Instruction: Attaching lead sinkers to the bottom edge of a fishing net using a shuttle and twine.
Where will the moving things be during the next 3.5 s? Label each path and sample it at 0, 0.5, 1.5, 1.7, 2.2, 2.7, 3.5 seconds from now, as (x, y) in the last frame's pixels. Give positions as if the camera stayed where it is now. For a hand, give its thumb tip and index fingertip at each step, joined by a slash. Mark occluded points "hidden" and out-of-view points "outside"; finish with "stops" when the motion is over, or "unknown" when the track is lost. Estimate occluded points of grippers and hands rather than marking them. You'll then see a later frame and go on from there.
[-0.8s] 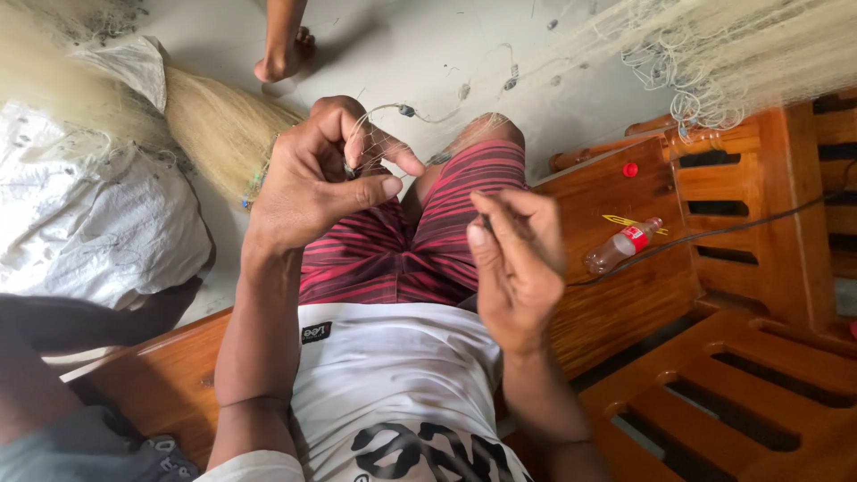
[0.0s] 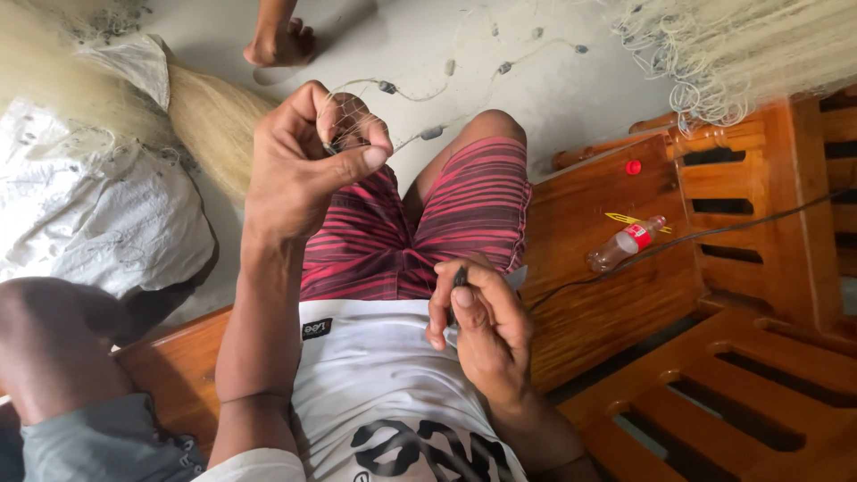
dark netting shuttle: (459, 284) (482, 307) (453, 198) (420, 211) (415, 217) (427, 214) (445, 209)
fishing net edge line with lead sinkers: (387, 88) (367, 96) (408, 112) (414, 123) (409, 115) (400, 100) (392, 111)
left hand: (385, 157)/(325, 142) (355, 158)/(302, 155) (392, 185)/(348, 175) (395, 193)/(355, 181) (391, 192)/(351, 180) (379, 189)/(333, 166) (390, 196)/(324, 167)
right hand: (463, 297)/(440, 281) (487, 324)/(471, 291) (454, 190)/(447, 192) (433, 210)/(432, 205) (373, 249)/(373, 250) (388, 315)/(381, 305) (448, 217)/(448, 198)

